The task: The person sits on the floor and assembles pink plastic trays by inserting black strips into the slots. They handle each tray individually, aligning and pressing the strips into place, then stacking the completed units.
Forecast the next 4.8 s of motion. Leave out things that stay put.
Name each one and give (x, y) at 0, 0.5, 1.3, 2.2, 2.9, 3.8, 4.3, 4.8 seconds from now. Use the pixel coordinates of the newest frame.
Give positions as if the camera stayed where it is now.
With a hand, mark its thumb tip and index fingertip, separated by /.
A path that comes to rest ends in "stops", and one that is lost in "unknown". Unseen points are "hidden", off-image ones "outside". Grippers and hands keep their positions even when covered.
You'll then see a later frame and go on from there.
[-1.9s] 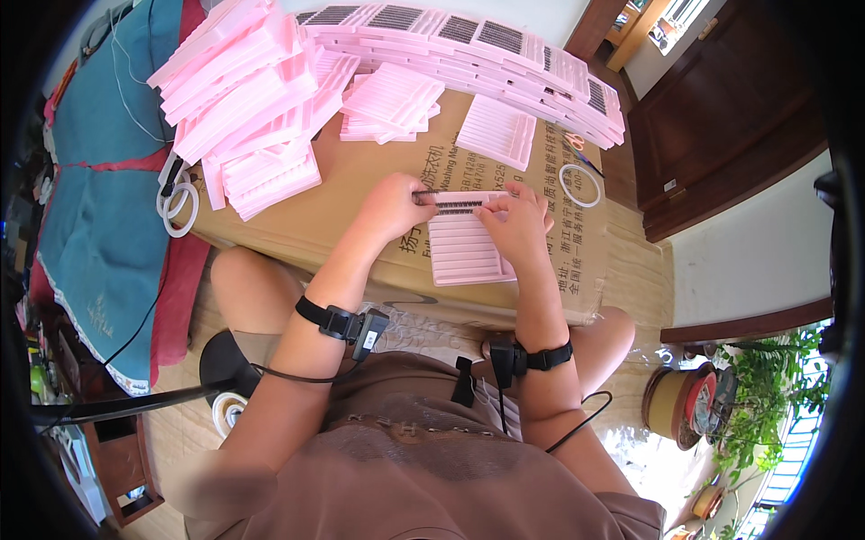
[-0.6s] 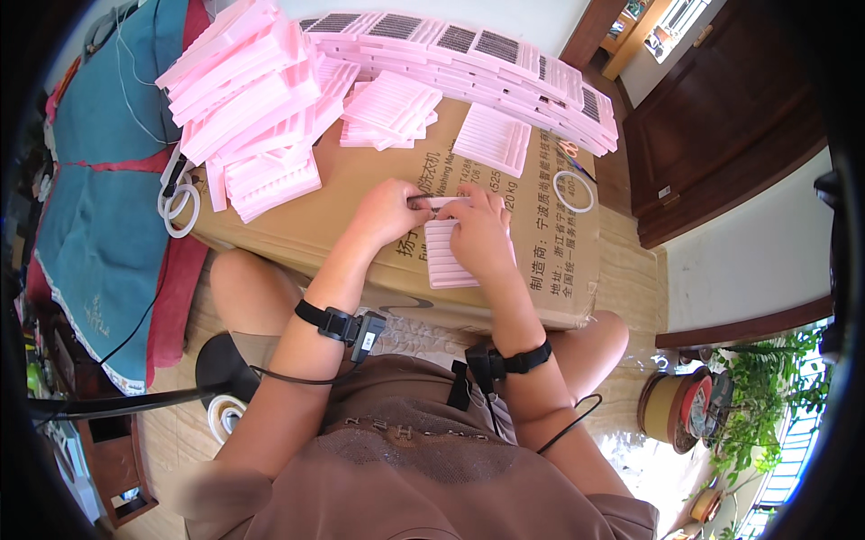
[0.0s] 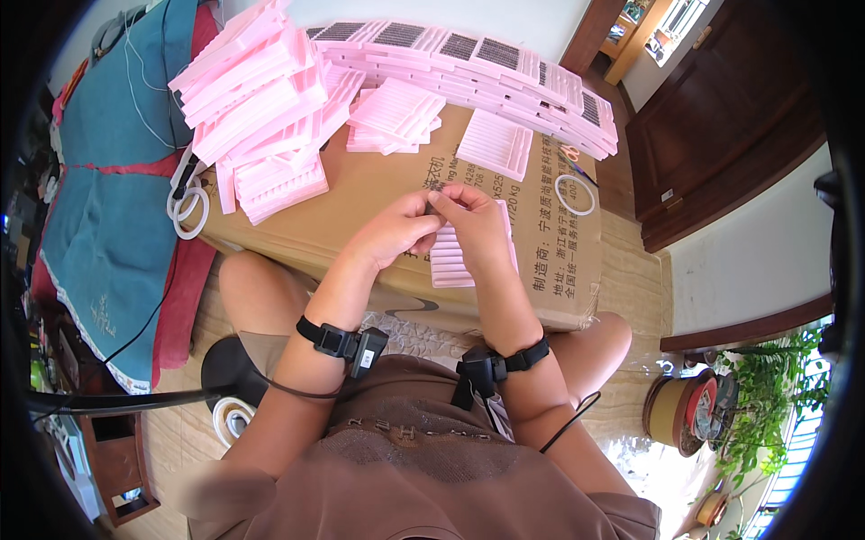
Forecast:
short black lash strip: hidden (462, 195) (474, 189) (444, 222) (457, 224) stops
short black lash strip: (430, 205) (419, 198) (405, 188) (417, 211) (424, 206) (423, 207) (403, 194) (427, 185)
left hand: (441, 219)/(445, 220) (427, 179)/(447, 187) (415, 194)/(419, 199) (430, 224)/(425, 220) (435, 225)/(426, 219) (435, 224)/(425, 220) (422, 194)/(424, 201) (428, 173)/(460, 171)
right hand: (433, 192)/(434, 194) (473, 177)/(467, 175) (477, 193)/(475, 191) (454, 225)/(458, 224) (481, 227)/(488, 226) (511, 220)/(502, 218) (458, 230)/(445, 227) (430, 204)/(429, 194)

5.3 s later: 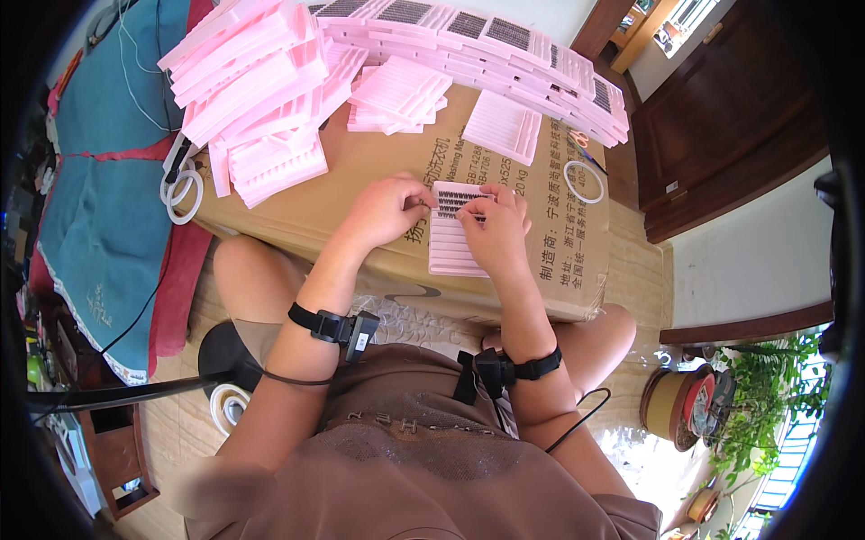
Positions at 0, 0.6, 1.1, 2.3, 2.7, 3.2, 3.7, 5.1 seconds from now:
pink slotted plastic tray: (469, 231) (469, 231) (469, 231) (469, 231) (469, 231) (472, 230) (465, 201) (496, 162)
short black lash strip: (451, 215) (452, 217) (452, 216) (462, 218) (465, 175) stops
left hand: (422, 210)/(429, 205) (422, 214)/(430, 207) (433, 216)/(428, 210) (435, 214)/(429, 208) (433, 216)/(429, 209) (435, 211)/(428, 207) (403, 201)/(408, 195) (361, 195)/(361, 197)
right hand: (463, 217)/(465, 217) (464, 218)/(465, 219) (464, 219)/(465, 219) (496, 220)/(497, 221) (474, 228)/(460, 219) (472, 276)/(475, 258) (485, 241)/(486, 235) (507, 210)/(506, 204)

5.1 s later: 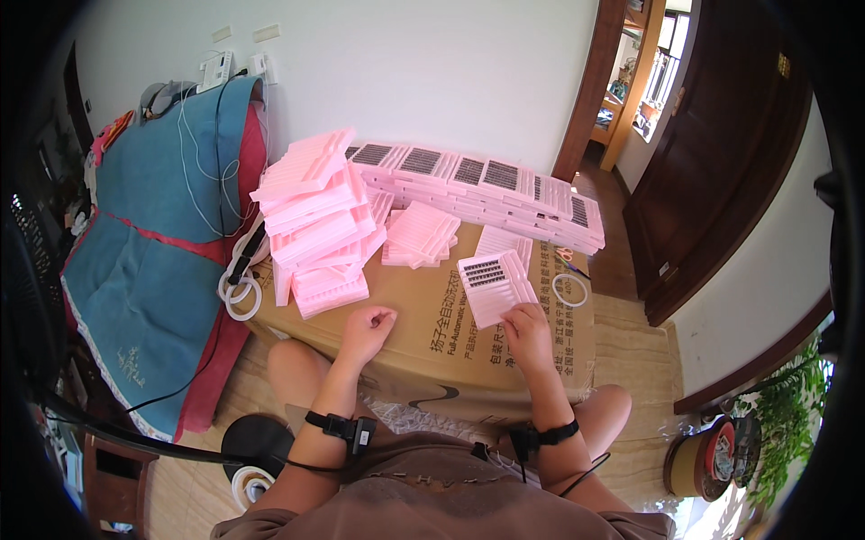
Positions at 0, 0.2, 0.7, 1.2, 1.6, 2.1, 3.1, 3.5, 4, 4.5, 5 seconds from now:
pink slotted plastic tray: (496, 286) (486, 299) (481, 309) stops
bundle of long black strips: (247, 254) (247, 254) (247, 254) (254, 241) (253, 241) (185, 239) (550, 314) (530, 352) (507, 352) (497, 353) (497, 353)
white paper wrapper: (241, 248) (241, 248) (241, 248) (248, 238) (248, 237) (189, 243) (562, 318) (597, 343) (627, 363) (616, 374) hidden
left hand: (393, 315)/(392, 317) (396, 312)/(395, 312) (233, 274)/(231, 275) (255, 268)/(234, 266) (244, 268)/(235, 262) (189, 271)/(181, 269) (500, 333)/(499, 312) (475, 359)/(478, 344) (454, 361)/(461, 338) (446, 337)/(437, 324) (446, 329)/(442, 324)
right hand: (508, 322)/(507, 317) (501, 331)/(500, 325) (512, 330)/(508, 320) (510, 331)/(506, 324) (510, 331)/(505, 325) (509, 331)/(505, 324) (587, 304)/(566, 289) (622, 337)/(608, 328) (647, 366)/(646, 358) (604, 377)/(598, 362) (502, 380)/(499, 363)

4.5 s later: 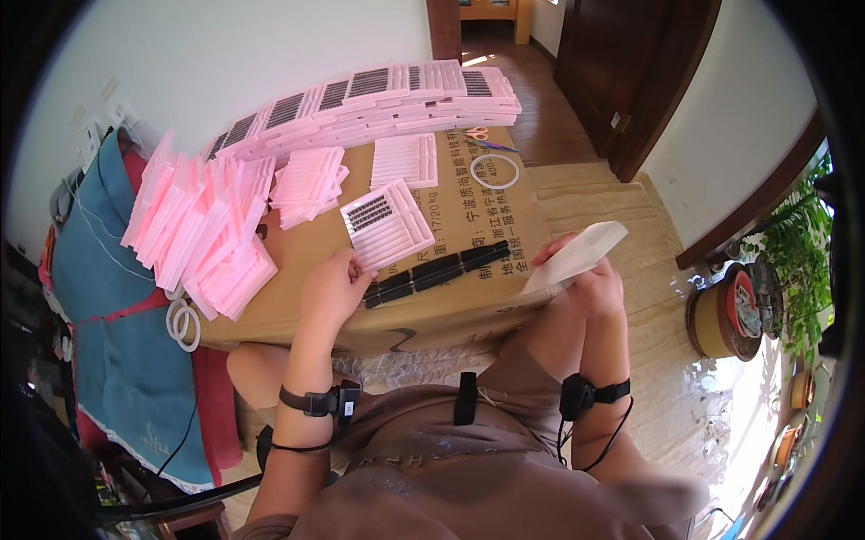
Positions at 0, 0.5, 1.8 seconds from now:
left hand: (371, 277)/(356, 268) (368, 269)/(362, 265) (391, 287)/(386, 269)
right hand: (565, 263)/(551, 247) (440, 306)/(434, 285) (503, 136)/(506, 135)

